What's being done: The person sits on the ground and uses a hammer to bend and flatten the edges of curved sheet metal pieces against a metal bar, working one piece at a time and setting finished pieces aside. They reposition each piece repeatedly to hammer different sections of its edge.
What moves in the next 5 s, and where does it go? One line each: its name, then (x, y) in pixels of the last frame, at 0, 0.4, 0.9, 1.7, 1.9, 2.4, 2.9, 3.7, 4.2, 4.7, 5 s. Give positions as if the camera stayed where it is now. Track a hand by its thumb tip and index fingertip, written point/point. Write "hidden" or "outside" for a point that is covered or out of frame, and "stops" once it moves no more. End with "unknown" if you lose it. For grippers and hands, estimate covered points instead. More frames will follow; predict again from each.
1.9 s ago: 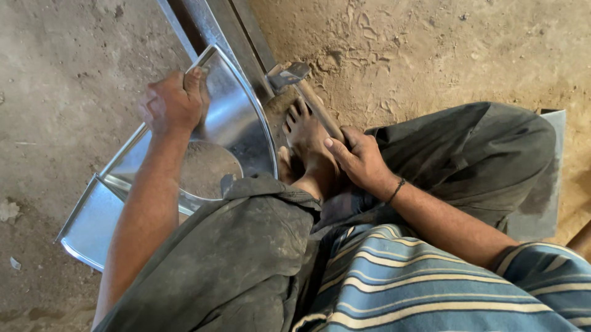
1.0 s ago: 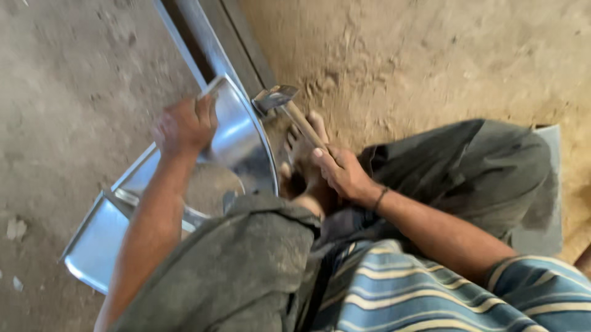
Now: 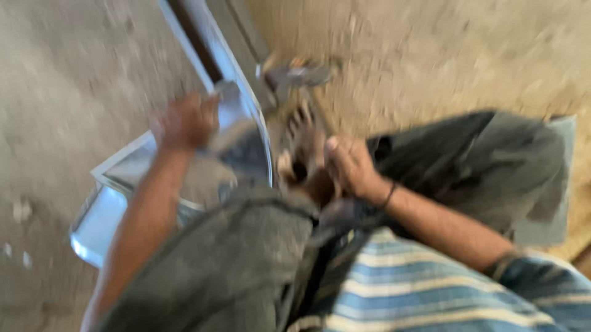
metal hammer with wooden handle: (312, 101) (319, 103) (317, 121) (297, 104) (290, 115) (305, 114) (306, 92) (334, 93) (335, 91) (329, 108) (329, 108)
quarter-circle metal sheet with round hole: (194, 163) (207, 163) (197, 163) (195, 164) (197, 170) (202, 167) (197, 157) (140, 192) outside outside outside
left hand: (214, 105)/(201, 113) (214, 104)/(200, 116) (221, 97)/(203, 108) (223, 104)/(205, 111) (225, 102)/(205, 112) (227, 106)/(209, 115) (227, 107)/(207, 116) (235, 138)/(192, 122) (202, 155)/(159, 109) (178, 127)/(151, 111) (191, 121)/(165, 107)
right hand: (331, 139)/(334, 160) (332, 143)/(337, 163) (330, 148)/(333, 166) (325, 146)/(327, 162) (316, 150)/(328, 171) (321, 140)/(325, 161) (327, 134)/(325, 157) (331, 114)/(335, 132) (331, 112)/(337, 128) (339, 74)/(361, 46) outside

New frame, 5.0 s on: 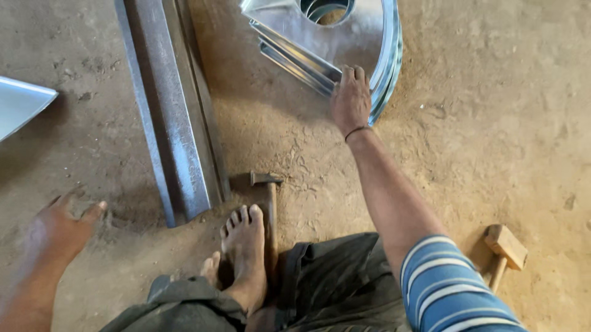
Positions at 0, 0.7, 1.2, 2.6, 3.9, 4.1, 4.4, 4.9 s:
metal hammer with wooden handle: (272, 207) (272, 207) (272, 207) (272, 207) (272, 207) (272, 207) (272, 207) (264, 219)
quarter-circle metal sheet with round hole: (328, 18) (278, 36) (270, 36) (58, 142) (94, 134) (82, 146) (86, 154) (60, 171)
left hand: (110, 202)/(81, 181) (228, 172)/(227, 157) (226, 168)/(224, 161) (135, 176)/(94, 150) (139, 158)/(112, 133) (125, 169)/(101, 146) (133, 169)/(112, 152) (146, 188)/(100, 161)
right hand: (334, 79)/(340, 66) (321, 106)/(329, 98) (282, 118)/(282, 114) (202, 166)/(203, 167) (225, 169)/(223, 174) (216, 167)/(217, 173) (208, 168)/(211, 169) (256, 186)/(260, 181)

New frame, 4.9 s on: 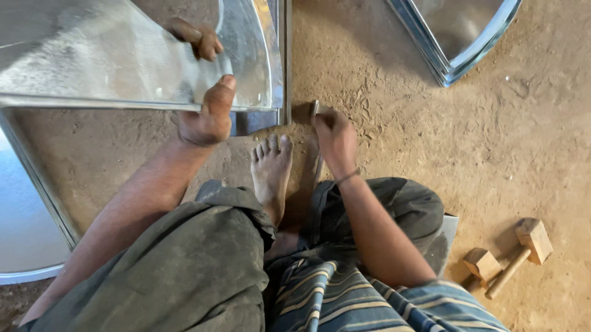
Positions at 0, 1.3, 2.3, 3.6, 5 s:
metal hammer with wooden handle: (320, 152) (367, 150) (314, 125) (329, 132) (311, 134)
quarter-circle metal sheet with round hole: (162, 37) (174, 35) (165, 34) (159, 21) outside
left hand: (229, 85)/(197, 39) (218, 70)/(190, 26) (215, 65)/(194, 25) (196, 68)/(165, 18) (171, 104)/(145, 52)
right hand: (314, 118)/(317, 115) (354, 191)/(334, 191) (321, 161)/(315, 177) (320, 157)/(307, 180) (302, 168)/(292, 191)

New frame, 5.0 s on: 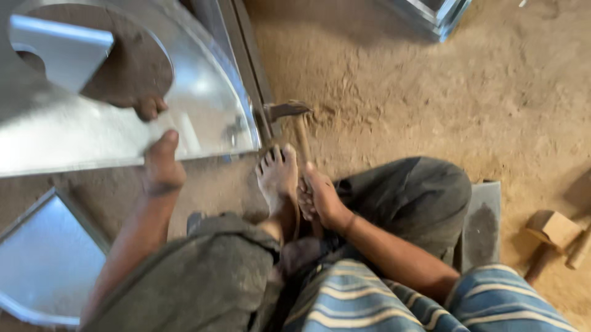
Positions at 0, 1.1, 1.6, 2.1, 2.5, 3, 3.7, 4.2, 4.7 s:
metal hammer with wooden handle: (301, 138) (329, 144) (298, 126) (309, 139) (292, 134) (284, 144) (312, 144) (299, 141) (309, 118)
quarter-circle metal sheet with round hole: (97, 74) (114, 85) (115, 73) (111, 88) (92, 68) (86, 81) (77, 78) (122, 103) (126, 100)
left hand: (166, 150)/(131, 115) (168, 147)/(142, 112) (169, 163)/(146, 131) (171, 163)/(147, 125) (163, 161)/(135, 129) (164, 147)/(163, 137) (167, 146)/(158, 127) (183, 172)/(153, 136) (180, 181)/(151, 146)
right hand: (308, 171)/(305, 197) (326, 167)/(314, 191) (309, 165)/(308, 180) (316, 168)/(307, 193) (300, 169)/(298, 194) (296, 173)/(296, 199) (318, 172)/(311, 198) (318, 178)/(318, 186) (315, 165)/(312, 182)

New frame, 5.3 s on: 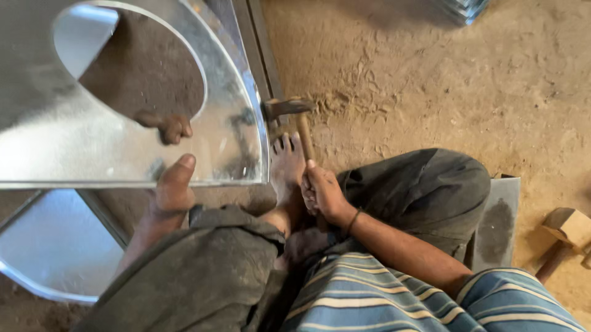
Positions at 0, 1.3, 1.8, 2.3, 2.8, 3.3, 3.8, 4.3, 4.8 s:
metal hammer with wooden handle: (305, 136) (357, 134) (360, 126) (340, 141) (358, 134) (349, 120) (304, 116) (309, 125) (324, 113)
quarter-circle metal sheet with round hole: (127, 78) outside (98, 103) (134, 90) (138, 90) (136, 77) (131, 71) (127, 73) (131, 67)
right hand: (315, 164)/(311, 187) (334, 122)/(339, 147) (342, 123)/(337, 139) (336, 191)/(338, 184) (345, 193)/(335, 191) (337, 162)/(321, 172) (310, 152)/(305, 176) (315, 154)/(305, 178) (321, 147)/(307, 168)

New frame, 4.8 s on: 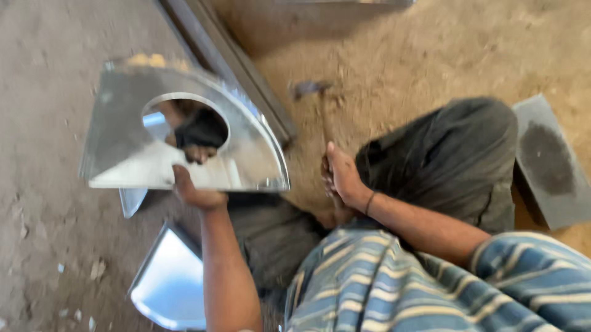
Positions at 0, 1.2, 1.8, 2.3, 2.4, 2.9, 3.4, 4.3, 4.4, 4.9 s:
metal hammer with wooden handle: (324, 117) (316, 130) (334, 119) (306, 124) (320, 100) (322, 132) (319, 138) (305, 140) (322, 125) (303, 132)
quarter-circle metal sheet with round hole: (181, 129) (189, 138) (190, 139) (191, 138) (192, 142) (194, 142) (193, 144) (197, 149) stops
left hand: (176, 165)/(179, 140) (175, 177)/(177, 145) (169, 184)/(191, 167) (170, 188)/(179, 152) (171, 187)/(181, 156) (168, 189)/(183, 160) (168, 189)/(181, 158) (168, 200)/(180, 160) stops
right hand: (333, 144)/(329, 166) (324, 157)/(327, 166) (335, 151)/(333, 173) (326, 155)/(330, 177) (333, 150)/(332, 170) (326, 155)/(327, 173) (326, 159)/(327, 183) (324, 160)/(326, 181) (330, 158)/(328, 181) (319, 159)/(325, 184)

